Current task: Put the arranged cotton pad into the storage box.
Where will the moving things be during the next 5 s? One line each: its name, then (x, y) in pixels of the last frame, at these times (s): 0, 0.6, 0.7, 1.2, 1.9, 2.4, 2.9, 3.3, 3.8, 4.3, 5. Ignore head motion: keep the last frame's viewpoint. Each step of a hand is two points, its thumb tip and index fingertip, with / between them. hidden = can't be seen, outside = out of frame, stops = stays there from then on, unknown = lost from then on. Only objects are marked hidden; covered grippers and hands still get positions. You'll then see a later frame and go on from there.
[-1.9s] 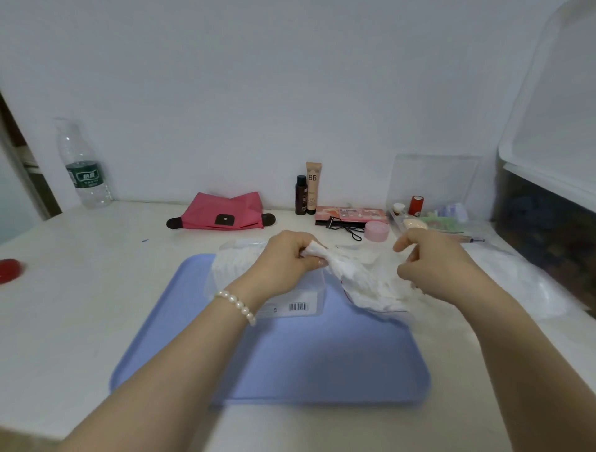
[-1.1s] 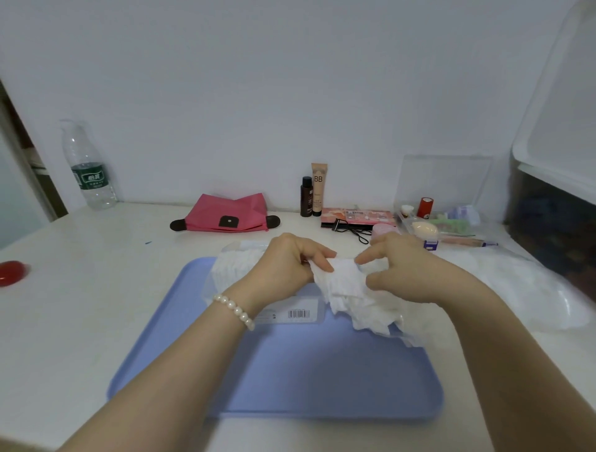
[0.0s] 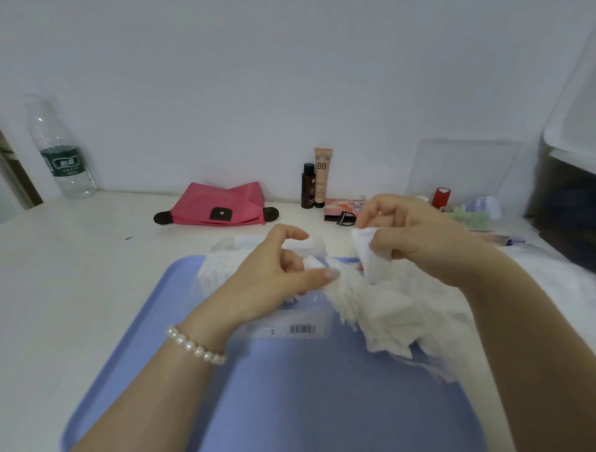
stack of white cotton pads: (315, 267) (300, 248) (303, 245) (321, 243) (316, 239) (309, 243) (321, 246) (320, 249) (303, 240) (295, 242) (311, 251)
white square cotton pad: (372, 253) (359, 237) (350, 230) (323, 239) hidden hidden hidden hidden hidden hidden hidden
white square cotton pad: hidden hidden hidden hidden hidden hidden hidden hidden (331, 301) (337, 301) (345, 225)
left hand: (334, 276)/(313, 240) (301, 235)/(307, 231) (302, 229)/(309, 226) (313, 238)/(320, 222) (313, 239)/(316, 221) (295, 223)/(317, 223) (298, 229)/(313, 228) (300, 230)/(318, 227) (299, 238)/(293, 221) (292, 240)/(300, 232) (304, 226)/(322, 236)
right hand: (371, 241)/(356, 232) (354, 231)/(352, 210) (348, 227)/(348, 205) (319, 227)/(339, 212) (319, 224)/(327, 203) (320, 225)/(329, 231) (323, 232)/(339, 227) (319, 232)/(335, 228) (332, 211)/(345, 222) (343, 282)/(343, 271) (362, 210)/(370, 205)

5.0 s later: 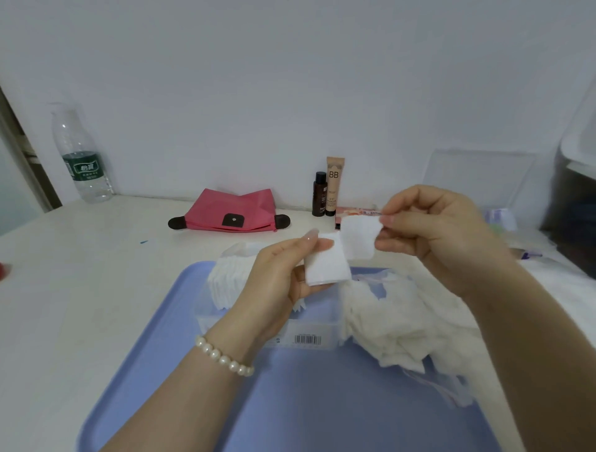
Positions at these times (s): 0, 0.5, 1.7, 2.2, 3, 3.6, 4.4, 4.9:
stack of white cotton pads: (326, 260) (321, 248) (330, 249) (329, 253) (304, 255) (309, 252) (317, 263) (320, 258)
white square cotton pad: (361, 236) (319, 243) hidden hidden hidden hidden hidden hidden
few white cotton pads: hidden hidden hidden (354, 305) (357, 301) (369, 235) (358, 236) (334, 242)
left hand: (319, 236)/(336, 245) (312, 243)/(324, 235) (314, 238)/(331, 232) (321, 248)/(327, 229) (308, 256)/(320, 250) (310, 252)/(323, 243) (326, 254)/(331, 259) (325, 254)/(333, 251)
right hand: (378, 220)/(386, 216) (335, 232)/(343, 228) (340, 237)/(346, 236) (336, 240)/(344, 238) (354, 297)/(346, 280) (377, 234)/(369, 228) (373, 226)/(376, 232) (338, 237)/(346, 246)

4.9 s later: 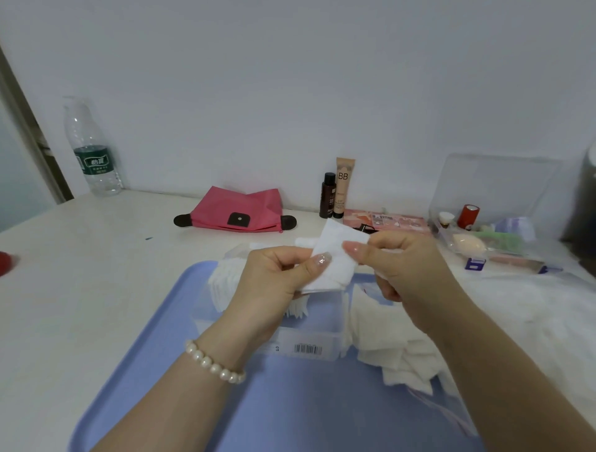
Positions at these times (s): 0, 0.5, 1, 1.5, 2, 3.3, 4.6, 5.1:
stack of white cotton pads: (324, 266) (337, 268) (332, 271) (327, 274) (313, 260) (324, 261) stops
few white cotton pads: (339, 253) (345, 251) (350, 250) (356, 249) (337, 262) (333, 271) (328, 254) hidden
left hand: (329, 262)/(338, 259) (327, 281)/(330, 225) (329, 269)/(330, 230) (327, 264)/(344, 265) (329, 250)/(324, 267) (313, 256)/(322, 224) (317, 250)/(308, 225) (309, 230)/(315, 226)
right hand: (344, 245)/(352, 255) (339, 255)/(353, 258) (333, 255)/(345, 256) (343, 251)/(355, 220) (333, 246)/(344, 232) (332, 253)/(344, 253) (333, 249)/(352, 247) (331, 258)/(348, 256)

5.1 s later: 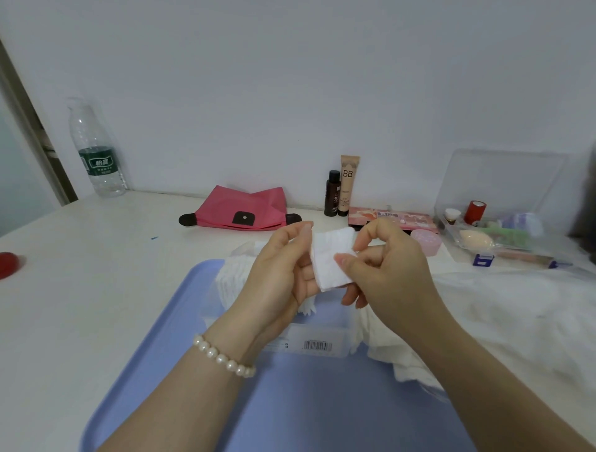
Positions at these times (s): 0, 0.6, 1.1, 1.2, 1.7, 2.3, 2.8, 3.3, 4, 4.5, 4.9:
stack of white cotton pads: (333, 258) (327, 261) (317, 253) (319, 254) (322, 260) (323, 260) (328, 256) (325, 252) (340, 255) (347, 262) (349, 261)
pair of white cotton pads: hidden (368, 317) (368, 317) (368, 317) (368, 317) (371, 306) (373, 255) (341, 243) (361, 255) (356, 260) (357, 260)
left hand: (317, 226)/(322, 223) (328, 254)/(303, 236) (315, 254)/(328, 250) (316, 253)/(327, 248) (321, 260)/(330, 254) (321, 261)/(332, 255) (340, 266)/(338, 248) (336, 246)/(333, 258) (334, 268)/(338, 221) (329, 273)/(337, 223) (343, 271)/(333, 223)
right hand: (340, 254)/(358, 251) (386, 329)/(377, 304) (361, 318)/(345, 285) (358, 317)/(338, 292) (347, 301)/(337, 295) (390, 288)/(392, 288) (383, 236)/(382, 225) (356, 251)/(359, 236) (348, 252)/(355, 242) (347, 256)/(366, 251) (349, 254)/(367, 252)

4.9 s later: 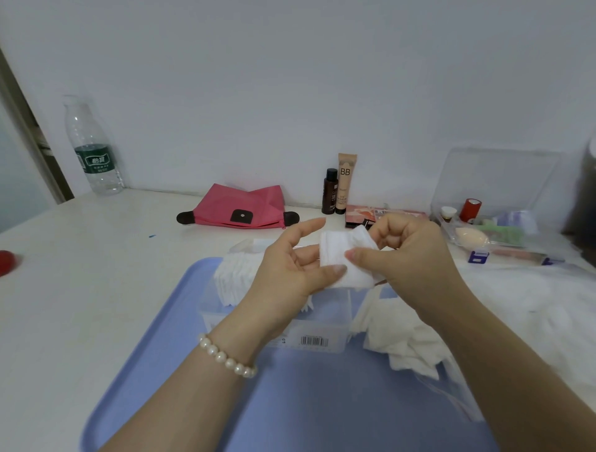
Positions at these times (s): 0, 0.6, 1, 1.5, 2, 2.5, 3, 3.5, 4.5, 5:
stack of white cotton pads: (346, 258) (339, 249) (342, 249) (341, 252) (340, 253) (318, 251) (313, 252) (326, 256) (340, 259) (342, 265)
pair of white cotton pads: (355, 256) (400, 227) (349, 247) hidden hidden hidden hidden hidden hidden hidden
small bunch of white cotton pads: hidden (367, 307) (367, 307) (367, 307) (367, 307) (367, 307) (387, 264) (372, 237) (358, 236) (355, 243)
left hand: (341, 268)/(331, 220) (330, 261)/(318, 214) (331, 262)/(316, 217) (332, 264)/(320, 219) (336, 247)/(327, 222) (317, 248)/(302, 231) (309, 252)/(313, 245) (334, 268)/(339, 238) (337, 290)/(338, 232) (332, 280)/(348, 244)
right hand: (347, 251)/(364, 249) (415, 199)/(409, 222) (356, 227)/(359, 231) (354, 226)/(361, 238) (350, 234)/(358, 241) (390, 290)/(359, 288) (392, 257)/(394, 256) (378, 238)/(392, 228) (361, 241)/(366, 227) (355, 247)/(356, 231)

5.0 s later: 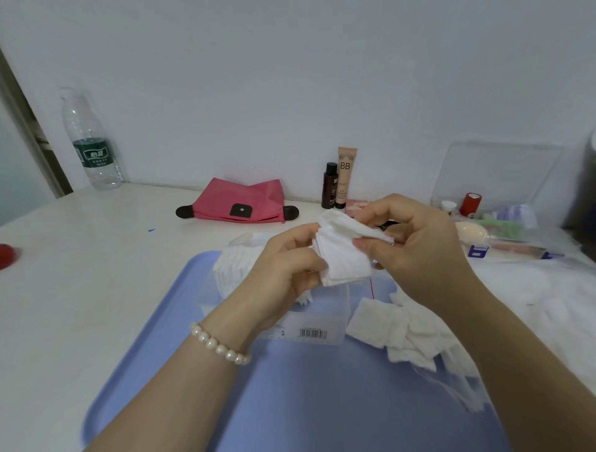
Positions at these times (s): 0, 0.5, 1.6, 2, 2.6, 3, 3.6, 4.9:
stack of white cotton pads: (341, 257) (344, 261) (318, 239) (318, 238) (323, 235) (323, 237) (325, 237) (332, 242)
small bunch of white cotton pads: (354, 235) (374, 224) (351, 236) (353, 234) (345, 242) (374, 217) (346, 234) (345, 244)
left hand: (330, 272)/(347, 237) (338, 272)/(338, 219) (314, 232)/(294, 213) (324, 241)/(337, 235) (311, 226)/(326, 233) (312, 226)/(327, 235) (312, 228)/(326, 231) (319, 231)/(335, 237)
right hand: (354, 240)/(354, 223) (377, 211)/(375, 216) (350, 223)/(349, 227) (357, 219)/(351, 228) (355, 225)/(360, 209) (389, 206)/(393, 204) (357, 223)/(362, 227) (361, 226)/(365, 239)

